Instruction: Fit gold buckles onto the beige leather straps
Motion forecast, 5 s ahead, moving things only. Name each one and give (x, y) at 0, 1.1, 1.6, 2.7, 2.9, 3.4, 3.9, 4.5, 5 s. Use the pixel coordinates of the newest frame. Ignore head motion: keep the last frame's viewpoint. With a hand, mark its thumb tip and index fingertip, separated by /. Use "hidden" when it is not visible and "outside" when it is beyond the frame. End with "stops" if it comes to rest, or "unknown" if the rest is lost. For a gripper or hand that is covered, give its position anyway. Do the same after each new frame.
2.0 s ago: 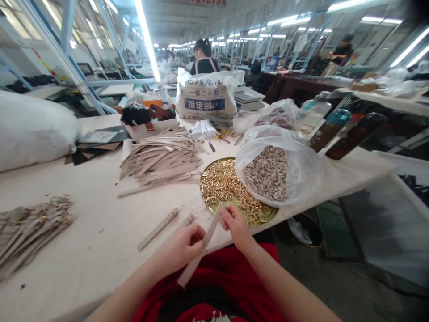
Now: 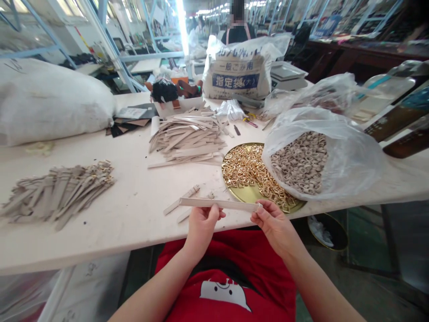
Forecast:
beige leather strap: (220, 204) (229, 235) (226, 231) (223, 237) (219, 237) (220, 215) (219, 207) (221, 219) (228, 212)
gold buckle: hidden hidden hidden hidden hidden (234, 197) (233, 202) (236, 209) (240, 205)
small beige leather loop: (259, 207) (246, 204) hidden hidden hidden hidden hidden hidden hidden
left hand: (218, 206)/(219, 210) (240, 223)/(247, 227) (233, 208)/(236, 207) (234, 218)/(236, 225) (228, 216)/(232, 223) (232, 199)/(231, 202) (233, 201)/(233, 205) (235, 213)/(233, 216) (229, 212)/(231, 222)
right hand: (259, 208)/(260, 203) (243, 203)/(239, 206) (235, 212)/(236, 198) (251, 182)/(250, 182) (254, 180)/(251, 182) (232, 198)/(227, 192) (235, 203)/(229, 201) (238, 209)/(238, 216) (243, 208)/(242, 202)

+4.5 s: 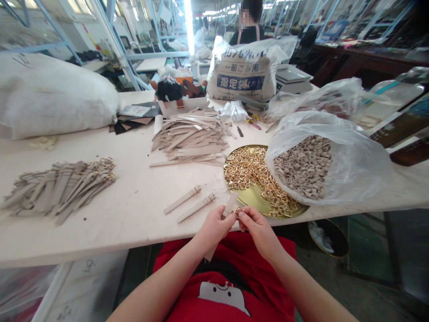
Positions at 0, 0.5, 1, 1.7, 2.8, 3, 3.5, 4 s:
beige leather strap: (223, 220) (229, 213) (229, 214) (233, 223) (239, 207) (241, 208) (238, 212) (235, 228)
gold buckle: (238, 211) (242, 207) (229, 214) (232, 222) hidden hidden hidden hidden
small beige leather loop: hidden hidden hidden hidden hidden (299, 172) (250, 207) (248, 220)
left hand: (237, 214)/(235, 218) (230, 214)/(232, 223) (233, 218)/(232, 222) (236, 225)/(232, 233) (244, 208)/(243, 219) (246, 209)/(245, 221) (242, 214)/(241, 225) (241, 231)/(240, 232)
right hand: (240, 211)/(239, 218) (246, 210)/(244, 203) (234, 214)/(232, 213) (239, 224)/(240, 227) (293, 181)/(294, 182) (298, 177)/(296, 175) (253, 207)/(250, 209) (244, 226)/(244, 222)

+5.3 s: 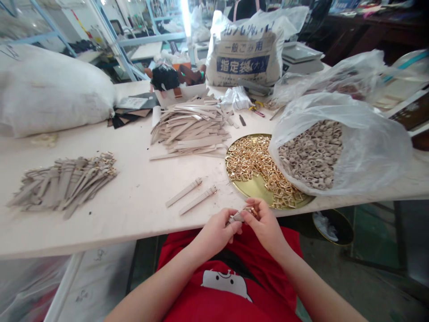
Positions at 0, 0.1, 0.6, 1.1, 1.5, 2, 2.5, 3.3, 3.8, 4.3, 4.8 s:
beige leather strap: (233, 219) (232, 222) (230, 227) (230, 229) (230, 230) (231, 230) (231, 231) (221, 226) (208, 220) (187, 197) (187, 197)
gold buckle: (250, 210) (252, 215) (250, 223) (250, 223) (248, 226) (245, 229) (243, 227) (231, 220) (224, 215) (206, 185) (206, 185)
small beige leather loop: (232, 219) (231, 222) (232, 227) (233, 229) (233, 229) (234, 231) (235, 232) (225, 225) (214, 219) hidden hidden
small beige leather loop: (239, 216) (240, 218) (237, 226) (237, 227) (237, 228) (236, 231) (239, 231) (229, 224) (218, 218) hidden hidden
left hand: (241, 224)/(243, 218) (241, 229)/(240, 218) (240, 234)/(240, 236) (236, 233)/(232, 244) (237, 234)/(232, 243) (235, 232)/(229, 249) (235, 235)/(232, 248) (222, 226)/(223, 235) (207, 220)/(208, 228) (187, 162)/(188, 164) (183, 151)/(182, 152)
right hand: (243, 211)/(247, 207) (240, 219)/(241, 214) (240, 225)/(240, 224) (241, 224)/(242, 224) (239, 225)/(239, 225) (240, 231)/(239, 231) (240, 230)/(238, 229) (226, 229)/(220, 222) (224, 215)/(227, 214) (219, 203)/(217, 201) (222, 200)/(219, 200)

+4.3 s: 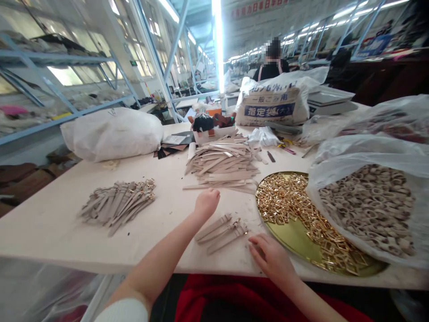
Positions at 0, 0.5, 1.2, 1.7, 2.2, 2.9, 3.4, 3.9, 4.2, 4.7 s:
beige leather strap: hidden (220, 180) (281, 306) (280, 286) (274, 285) (278, 274) (266, 295) (257, 296) (255, 315) (260, 286)
small beige leather loop: hidden hidden hidden hidden (367, 218) (304, 257) (299, 260) (297, 268) (289, 279) (287, 269)
left hand: (220, 195)/(220, 197) (217, 184)/(216, 184) (290, 280)/(289, 274) (284, 250)/(291, 248) (282, 254)/(293, 256) (285, 268)/(289, 271) (284, 274)/(282, 282) (281, 276)/(284, 289) (286, 283)/(283, 299) (282, 279)/(284, 273)
right hand: (253, 246)/(251, 243) (258, 243)/(253, 243) (377, 210)/(372, 207) (358, 216)/(363, 218) (369, 216)/(370, 219) (306, 257)/(307, 264) (298, 255)/(295, 259) (297, 261)/(296, 266) (291, 274)/(290, 276) (289, 265)/(287, 264)

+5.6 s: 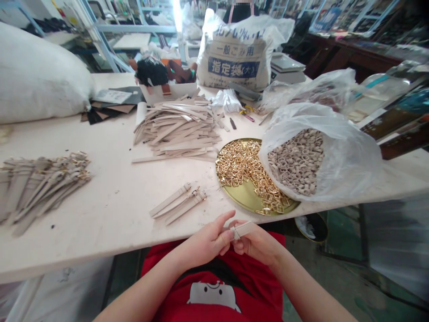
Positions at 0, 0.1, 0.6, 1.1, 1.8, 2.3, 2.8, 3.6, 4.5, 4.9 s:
beige leather strap: (227, 236) (230, 241) (222, 231) (220, 218) (213, 216) (214, 228) (222, 232) (215, 236) (223, 233) (225, 228)
gold buckle: hidden hidden (265, 200) (255, 196) (230, 212) (232, 224) (235, 220) (227, 225) (230, 227) (224, 226)
small beige leather loop: (235, 233) (239, 240) (231, 225) (225, 212) (216, 211) hidden hidden hidden hidden hidden
left hand: (234, 232)/(236, 212) (237, 238)/(238, 217) (228, 226)/(228, 235) (234, 216)/(230, 218) (226, 212)/(225, 215) (229, 223)/(226, 228) (226, 230)/(225, 242) (231, 224)/(228, 231) (235, 230)/(229, 235) (230, 229)/(227, 234)
right hand: (233, 229)/(233, 235) (234, 239)/(234, 240) (261, 202)/(262, 207) (258, 198)/(261, 201) (226, 220)/(227, 207) (229, 231)/(229, 220) (238, 222)/(238, 217) (232, 217)/(232, 223) (237, 224)/(234, 229) (232, 228)/(234, 228)

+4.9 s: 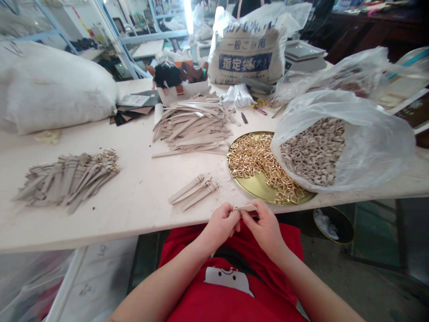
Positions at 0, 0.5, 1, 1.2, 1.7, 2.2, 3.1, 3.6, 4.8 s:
beige leather strap: (236, 211) (238, 202) (239, 198) (240, 196) (241, 206) (236, 208) (235, 219) (232, 224) (235, 236)
gold buckle: (235, 209) (233, 202) hidden hidden hidden hidden (249, 210) (254, 219) (255, 234)
small beige leather loop: hidden hidden hidden (307, 155) (251, 201) (247, 203) (243, 217) (240, 222) (241, 235)
left hand: (240, 212)/(238, 217) (245, 206)/(238, 207) (246, 198)/(243, 207) (244, 194)/(245, 204) (244, 210)/(241, 223) (237, 211)/(239, 206) (240, 222)/(238, 221) (242, 227)/(238, 221) (241, 238)/(237, 250)
right hand: (243, 210)/(244, 212) (246, 207)/(241, 210) (299, 163)/(299, 165) (306, 158)/(305, 161) (252, 203)/(253, 203) (243, 208)/(241, 208) (246, 210)/(247, 218) (243, 218)/(245, 220) (244, 229)/(238, 226)

